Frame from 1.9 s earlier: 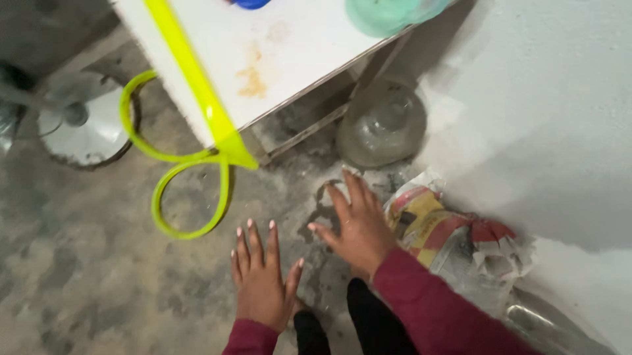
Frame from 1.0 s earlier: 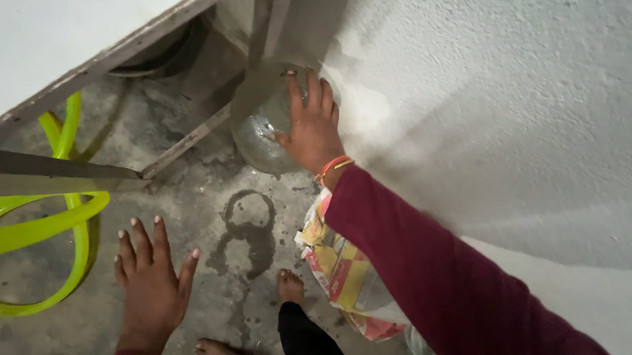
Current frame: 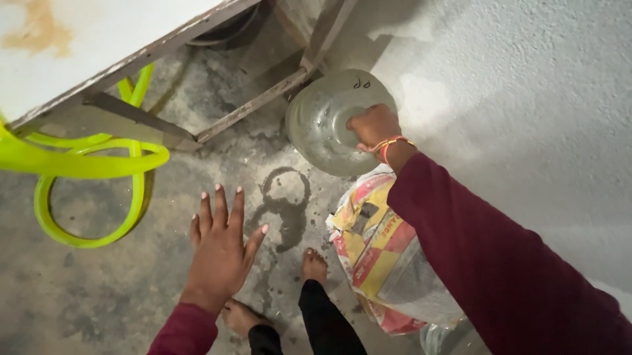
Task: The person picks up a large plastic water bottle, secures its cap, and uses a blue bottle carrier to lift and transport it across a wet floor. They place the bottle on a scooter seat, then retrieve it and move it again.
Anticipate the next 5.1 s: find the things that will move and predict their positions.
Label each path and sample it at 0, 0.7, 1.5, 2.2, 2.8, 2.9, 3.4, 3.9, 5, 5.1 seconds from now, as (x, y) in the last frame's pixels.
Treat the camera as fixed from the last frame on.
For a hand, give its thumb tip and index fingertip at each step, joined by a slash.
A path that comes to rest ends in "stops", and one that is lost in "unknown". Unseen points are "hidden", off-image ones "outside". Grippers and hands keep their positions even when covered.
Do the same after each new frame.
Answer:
large clear plastic water bottle: (338, 122) (321, 156) (263, 209) (253, 193) (256, 212) (256, 219) (227, 262) (191, 289) (165, 287) (165, 287)
left hand: (263, 228)/(235, 189) (268, 267)/(238, 229) (263, 309)/(223, 262) (201, 310)/(163, 271) (209, 323)/(175, 285) (213, 321)/(179, 284) (221, 338)/(186, 300) (192, 352)/(151, 316) outside/(122, 328) outside/(133, 317)
right hand: (345, 120)/(351, 122) (346, 184)/(339, 153) (279, 232)/(280, 228) (251, 183)/(262, 164) (260, 224)/(277, 209) (261, 235)/(272, 212) (239, 299)/(227, 283) (197, 327)/(195, 319) (211, 303)/(202, 261) (224, 314)/(218, 274)

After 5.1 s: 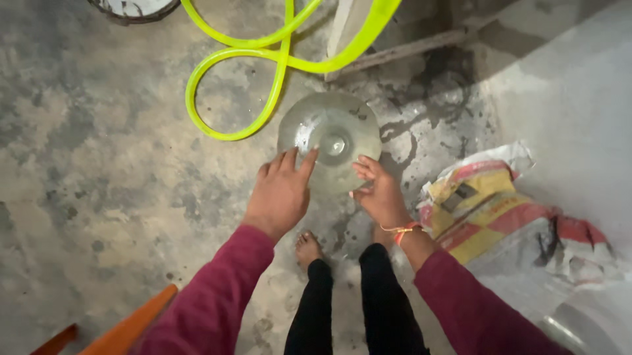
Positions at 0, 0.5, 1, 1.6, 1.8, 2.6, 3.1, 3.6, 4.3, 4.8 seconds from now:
large clear plastic water bottle: (329, 142) (336, 145) (330, 141) (320, 148) (319, 151) (300, 190) (269, 193) (257, 183) (232, 192) (232, 192)
left hand: (302, 190)/(311, 147) (342, 164)/(345, 139) (301, 166)/(290, 146) (268, 234)/(257, 209) (263, 240)/(253, 214) (260, 249)/(253, 227) (244, 250)/(238, 225) (219, 261)/(213, 230) outside unknown
right hand: (352, 193)/(359, 157) (366, 227)/(382, 189) (343, 199)/(362, 159) (309, 127)/(325, 122) (314, 144)/(328, 139) (315, 226)/(307, 204) (279, 210)/(277, 211) (280, 187)/(262, 189) (179, 299)/(167, 269) unknown

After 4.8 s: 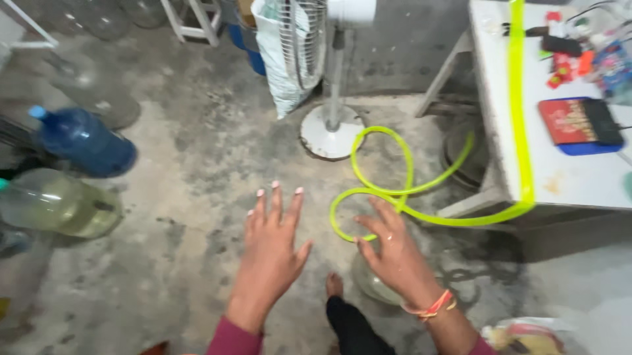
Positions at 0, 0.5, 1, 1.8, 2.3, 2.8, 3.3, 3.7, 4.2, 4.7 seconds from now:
turquoise bottle cap: hidden hidden hidden hidden hidden hidden hidden (294, 35) outside outside
left hand: (310, 242)/(299, 184) (268, 147)/(250, 93) (173, 70)/(153, 28) outside outside outside outside outside outside outside
right hand: (357, 241)/(357, 218) (292, 140)/(289, 117) (188, 43)/(184, 16) outside outside outside (290, 40)/(306, 43) (290, 32)/(293, 33) outside outside

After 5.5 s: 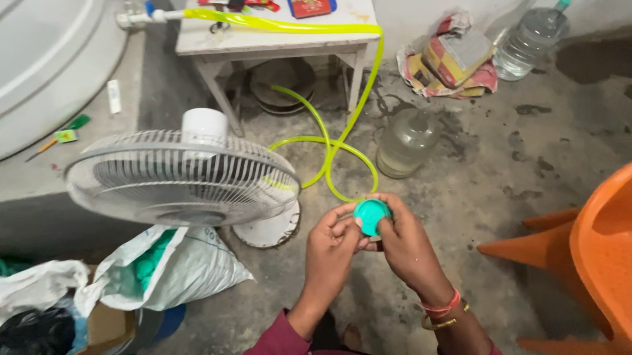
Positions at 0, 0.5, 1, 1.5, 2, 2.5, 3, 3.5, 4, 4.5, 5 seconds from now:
turquoise bottle cap: (372, 217) (396, 166) (418, 77) (481, 52) (467, 76) (445, 103) (431, 116) (429, 116) (421, 116) (420, 113) (420, 119)
left hand: (359, 221)/(362, 205) (380, 162)/(383, 156) (379, 87)/(390, 88) (422, 110)/(424, 112) (423, 145)/(425, 146) (412, 168)/(413, 170) (407, 176)/(408, 179) (412, 171)/(413, 174) (408, 172)/(410, 174) (401, 170)/(403, 172) (414, 151)/(394, 133)
right hand: (378, 217)/(368, 200) (389, 155)/(387, 158) (413, 91)/(433, 54) (477, 67)/(493, 32) (468, 80)/(472, 69) (455, 97)/(443, 106) (439, 111)/(427, 117) (425, 120)/(432, 109) (417, 123)/(425, 109) (415, 121)/(416, 112) (421, 116)/(422, 110)

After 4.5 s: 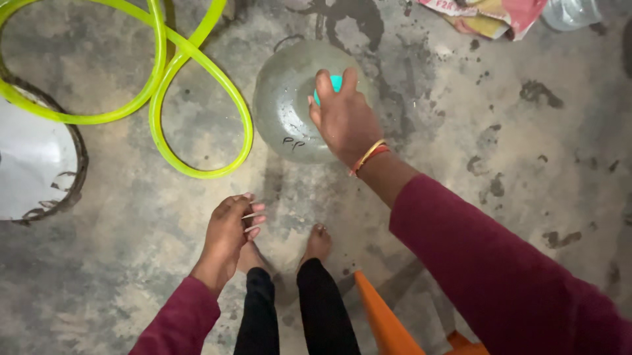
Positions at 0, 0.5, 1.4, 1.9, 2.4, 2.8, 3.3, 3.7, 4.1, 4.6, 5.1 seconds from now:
large clear plastic water bottle: (306, 101) (306, 101) (306, 101) (306, 101) (306, 101) (306, 101) (306, 101) (308, 111) (310, 115) (315, 142) (333, 149)
turquoise bottle cap: (331, 87) (326, 100) hidden hidden hidden hidden hidden (320, 96) hidden hidden hidden
left hand: (244, 202)/(253, 198) (294, 160)/(263, 103) (297, 162)/(262, 110) (295, 163)/(276, 121) (296, 158)/(276, 116) (301, 157)/(267, 102) (255, 214)/(248, 177) (271, 230)/(263, 199) (274, 223)/(266, 193) (267, 224)/(261, 195) (272, 233)/(267, 204)
right hand: (310, 103)/(321, 78) (326, 98)/(344, 75) (275, 61)/(308, 30) (268, 103)/(278, 45) (271, 86)/(289, 54) (299, 61)/(294, 61) (305, 122)/(313, 70) (329, 130)/(317, 100) (327, 134)/(318, 107) (334, 175)/(330, 161) (377, 194)/(387, 164)

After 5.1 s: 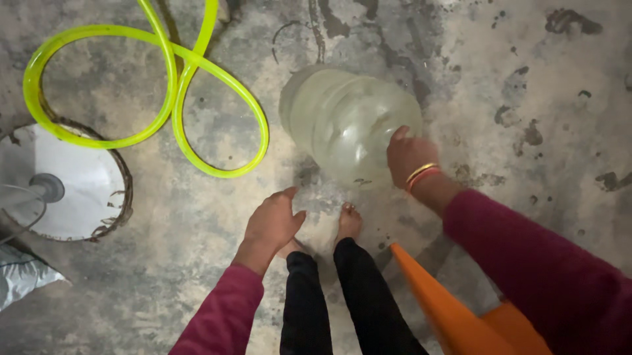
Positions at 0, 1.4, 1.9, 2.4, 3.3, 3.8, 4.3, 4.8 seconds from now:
large clear plastic water bottle: (350, 124) (420, 57) (411, 54) (405, 64) (466, 97) (503, 113) (521, 92) (525, 93)
turquoise bottle cap: hidden (452, 41) (447, 39) (452, 64) (490, 154) (539, 144) (570, 95) (567, 105)
left hand: (303, 214)/(293, 188) (363, 172)/(358, 147) (349, 145)/(345, 123) (334, 124)/(331, 107) (396, 115)/(394, 93) (444, 109)/(443, 90) (451, 109)/(444, 97) (462, 85)/(456, 72)
right hand: (402, 161)/(407, 128) (441, 46)/(451, 36) (436, 51)/(448, 34) (427, 60)/(439, 47) (478, 130)/(477, 137) (549, 119)/(535, 134) (589, 78)/(572, 93) (571, 87)/(562, 99)

